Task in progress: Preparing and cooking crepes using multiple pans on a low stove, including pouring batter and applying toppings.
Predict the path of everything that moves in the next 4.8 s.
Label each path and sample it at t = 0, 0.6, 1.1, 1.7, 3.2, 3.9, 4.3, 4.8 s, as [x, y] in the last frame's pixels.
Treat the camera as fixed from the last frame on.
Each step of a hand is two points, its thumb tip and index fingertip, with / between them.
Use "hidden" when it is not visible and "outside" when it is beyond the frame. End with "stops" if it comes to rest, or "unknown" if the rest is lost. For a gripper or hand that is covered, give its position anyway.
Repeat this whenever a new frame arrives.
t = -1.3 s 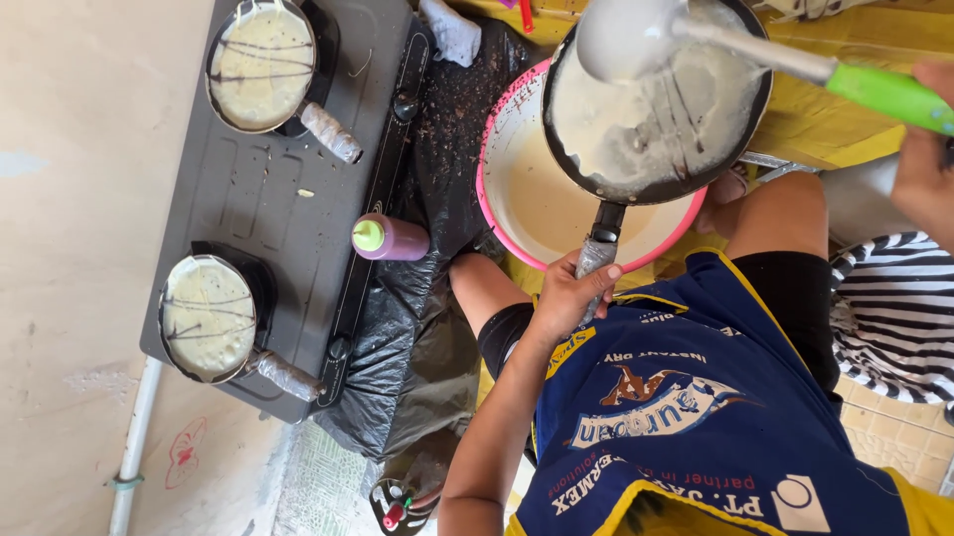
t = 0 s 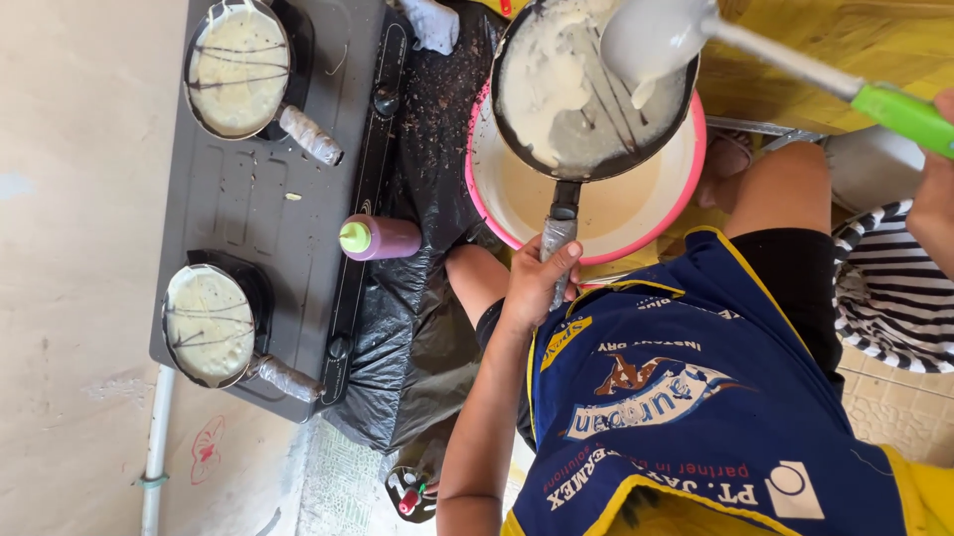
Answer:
black frying pan with wrapped handle: [593, 82] [565, 113] [572, 132] [577, 192] [224, 323] stops
black frying pan with wrapped handle: [210, 325] [210, 325] [210, 325] [210, 325] outside [483, 90] [294, 233] [350, 322]
ladle with green handle: hidden [665, 199] [668, 221] hidden [697, 227] stops
left hand: [574, 249]/[573, 249] [515, 236]/[497, 250] [522, 238]/[511, 252] [493, 254]/[490, 257] unknown

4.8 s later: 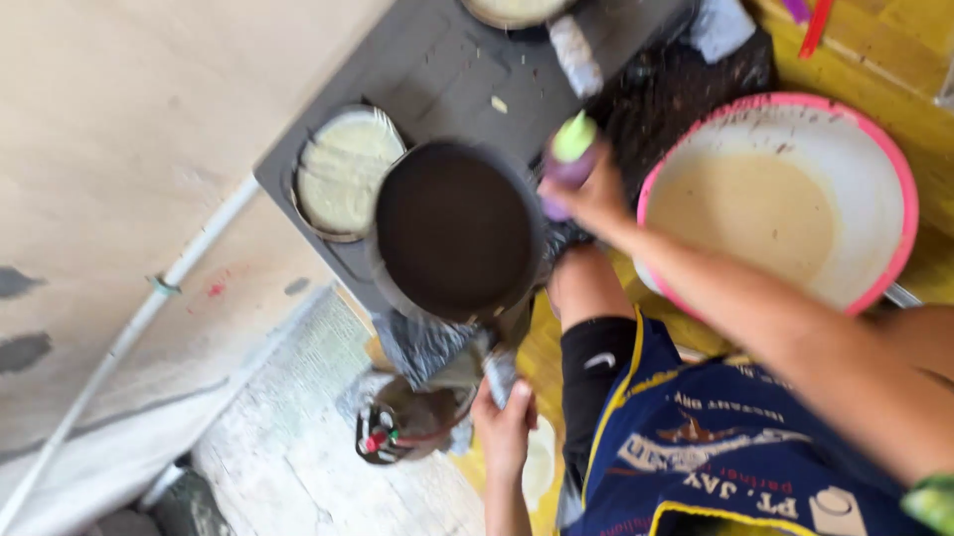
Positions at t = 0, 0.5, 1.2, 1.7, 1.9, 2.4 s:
black frying pan with wrapped handle: [455, 234] [770, 261] [744, 216] [301, 212] [489, 167] [706, 200]
ladle with green handle: [836, 344] [836, 344] [836, 344] [836, 344] [836, 344] [871, 278]
purple squeeze bottle with green cap: [568, 164] [858, 279] [943, 238] [554, 175] [561, 173] [578, 169]
left hand: [523, 386]/[522, 385] [691, 356]/[674, 382] [660, 341]/[655, 361] [513, 396]/[506, 375] [565, 378]/[557, 356] [656, 305]/[651, 317]
right hand: [555, 194]/[588, 144] [831, 310]/[862, 255] [889, 244]/outside [542, 216]/[571, 158] [684, 261]/[684, 257] [919, 310]/[925, 313]

